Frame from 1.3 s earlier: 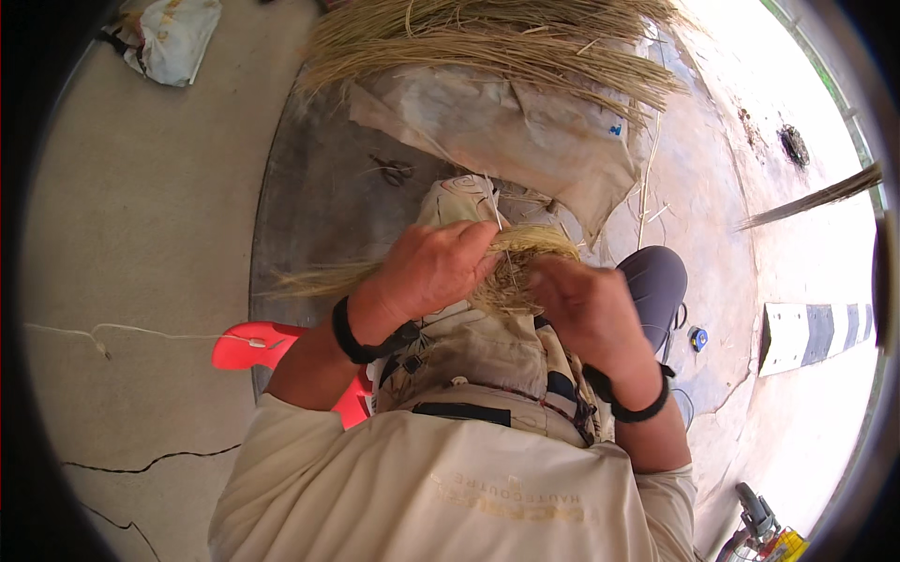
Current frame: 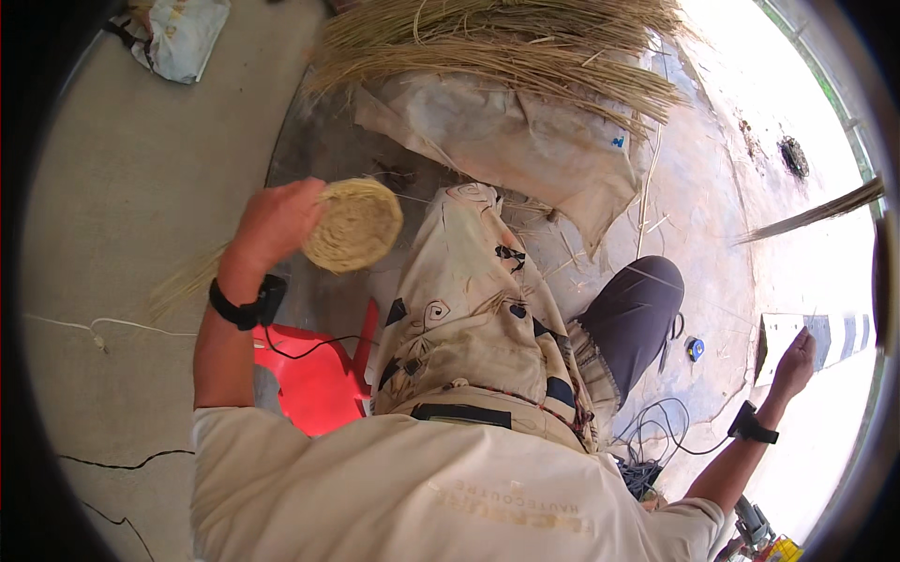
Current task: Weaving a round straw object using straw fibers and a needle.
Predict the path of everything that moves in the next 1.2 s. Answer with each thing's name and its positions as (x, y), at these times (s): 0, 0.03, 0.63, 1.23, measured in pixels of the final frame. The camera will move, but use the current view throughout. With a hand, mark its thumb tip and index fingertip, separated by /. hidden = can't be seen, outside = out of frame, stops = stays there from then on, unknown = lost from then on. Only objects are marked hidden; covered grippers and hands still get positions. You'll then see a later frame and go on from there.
round woven straw basket: (350, 225) (361, 229) (502, 324) (506, 335)
needle with thread: (811, 325) (800, 325) (573, 317) (533, 273)
left hand: (331, 203)/(318, 194) (337, 206)/(324, 197) (488, 289)/(494, 268) (481, 306)/(506, 276)
right hand: (801, 328)/(797, 329) (801, 330)/(798, 331) (582, 322)/(564, 318) (542, 301)/(557, 306)

